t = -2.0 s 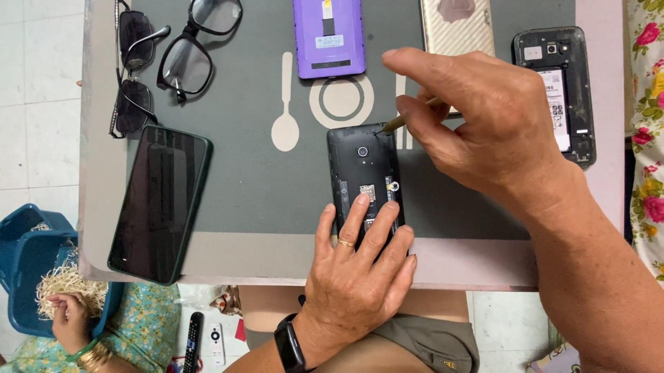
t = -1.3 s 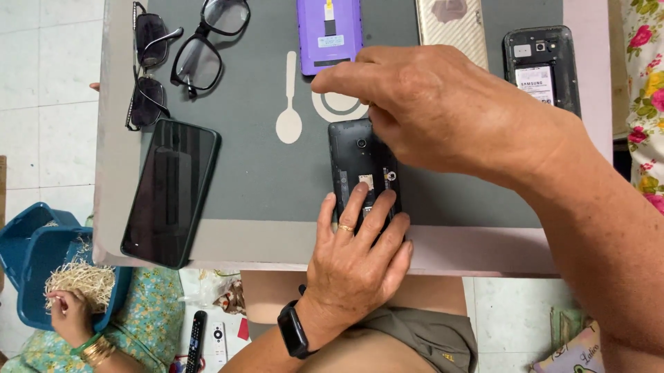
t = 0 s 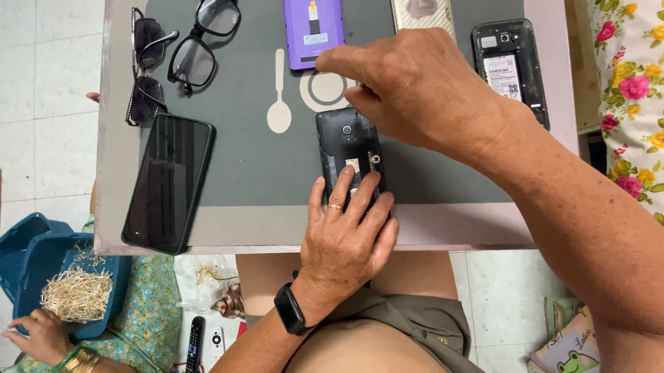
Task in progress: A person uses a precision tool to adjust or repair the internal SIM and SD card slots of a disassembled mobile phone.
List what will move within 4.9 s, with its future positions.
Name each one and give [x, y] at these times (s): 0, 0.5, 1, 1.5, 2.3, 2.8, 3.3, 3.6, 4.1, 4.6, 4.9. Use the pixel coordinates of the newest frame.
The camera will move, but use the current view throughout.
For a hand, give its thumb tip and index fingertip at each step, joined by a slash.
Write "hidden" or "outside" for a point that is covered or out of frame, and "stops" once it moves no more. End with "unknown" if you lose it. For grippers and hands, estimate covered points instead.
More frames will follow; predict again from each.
gold precision screwdriver: [370, 93] [386, 110] [403, 129] [399, 129] [395, 118] [385, 124] [381, 115] [379, 127] [383, 122] [384, 121] [390, 112]
right hand: [366, 79]/[328, 67] [368, 79]/[338, 61] [411, 105]/[386, 101] [413, 105]/[383, 105] [379, 107]/[375, 107] [383, 124]/[337, 104] [377, 116]/[347, 103] [384, 126]/[333, 112] [384, 116]/[344, 108] [382, 118]/[336, 99] [380, 113]/[350, 94]

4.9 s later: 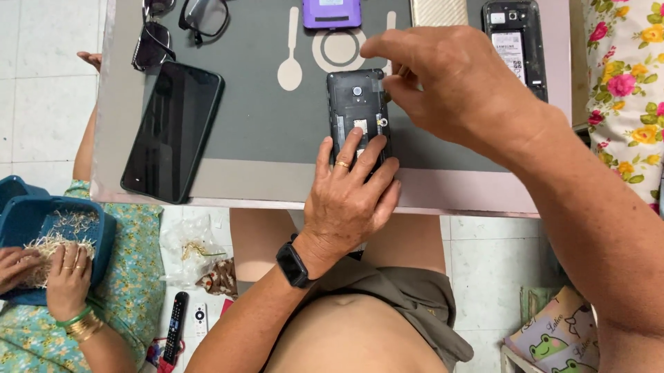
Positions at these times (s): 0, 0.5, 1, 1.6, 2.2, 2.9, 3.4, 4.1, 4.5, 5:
gold precision screwdriver: [404, 74] [403, 76] [402, 76] [396, 86] [397, 82] [401, 73] [396, 79] [397, 83] [400, 76] [393, 83]
right hand: [394, 75]/[367, 52] [397, 79]/[367, 51] [386, 79]/[404, 76] [399, 77]/[381, 72] [403, 82]/[360, 60] [389, 73]/[365, 55] [380, 81]/[361, 58] [390, 84]/[350, 56] [377, 72]/[370, 54] [396, 81]/[346, 60]

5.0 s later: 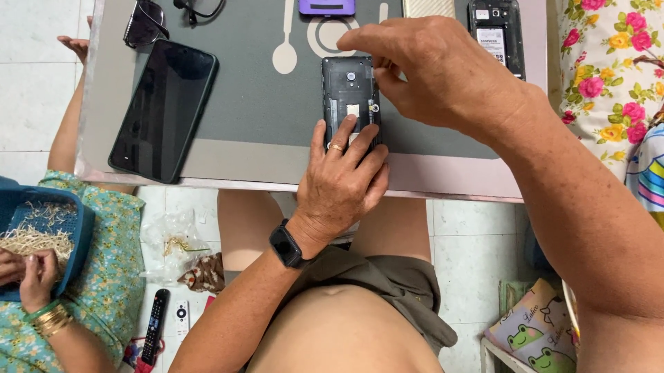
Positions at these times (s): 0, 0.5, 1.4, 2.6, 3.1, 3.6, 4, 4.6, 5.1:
gold precision screwdriver: [388, 65] [393, 60] [394, 61] [396, 59] [409, 63] [473, 129] [447, 135] [432, 139] [432, 139]
left hand: [383, 162]/[382, 151] [381, 160]/[380, 152] [356, 182]/[358, 171] [357, 181]/[359, 170] [359, 182]/[360, 170] [358, 181]/[361, 168] stops
right hand: [390, 63]/[343, 40] [379, 59]/[362, 38] [383, 61]/[361, 33] [392, 63]/[359, 31] [404, 64]/[380, 32] [487, 113]/[499, 89] [454, 121]/[470, 92] [433, 129]/[451, 95] [433, 131]/[450, 100]

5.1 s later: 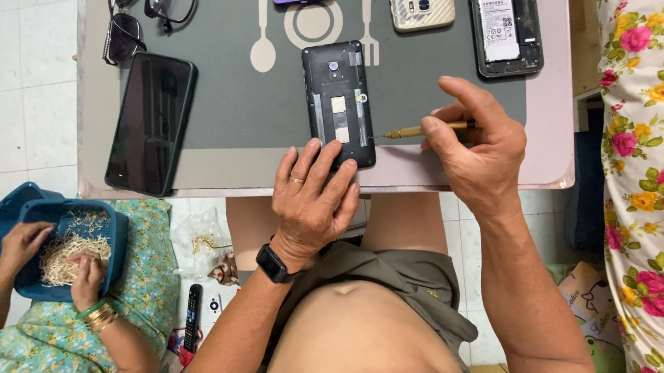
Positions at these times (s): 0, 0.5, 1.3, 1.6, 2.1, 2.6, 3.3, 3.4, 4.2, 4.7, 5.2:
gold precision screwdriver: [427, 130] [413, 128] [384, 120] [371, 116] [370, 117] [373, 125] [371, 124] [372, 125] [379, 125] [384, 125] [377, 124]
right hand: [428, 120]/[443, 84] [407, 121]/[396, 94] [363, 112]/[329, 95] [377, 116]/[320, 89] [377, 117]/[322, 99] [377, 125]/[323, 109] [362, 128]/[323, 100] [375, 128]/[319, 100] [375, 118]/[325, 97] [375, 111]/[342, 104] [378, 124]/[358, 112]

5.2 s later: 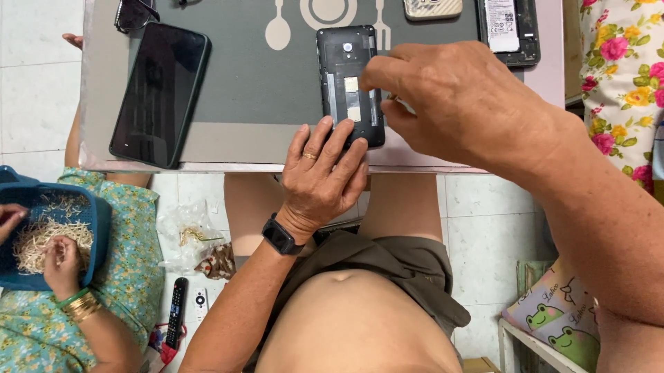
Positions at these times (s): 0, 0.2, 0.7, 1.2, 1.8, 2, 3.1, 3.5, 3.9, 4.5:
right hand: [394, 97]/[375, 84] [384, 83]/[380, 82] [374, 88]/[354, 73] [381, 85]/[353, 73] [380, 80]/[359, 78] [392, 89]/[346, 80] [387, 93]/[344, 77] [388, 98]/[351, 78] [375, 91]/[359, 74] [379, 90]/[360, 75]

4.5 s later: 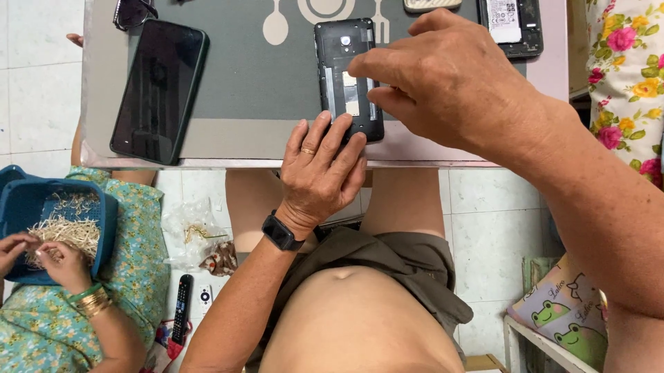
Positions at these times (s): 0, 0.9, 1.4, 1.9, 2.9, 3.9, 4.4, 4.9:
right hand: [377, 85]/[358, 69] [423, 94]/[390, 96] [419, 95]/[393, 102] [405, 98]/[380, 107] [376, 116]/[377, 101] [394, 121]/[372, 113] [394, 132]/[371, 116] [385, 112]/[367, 118]

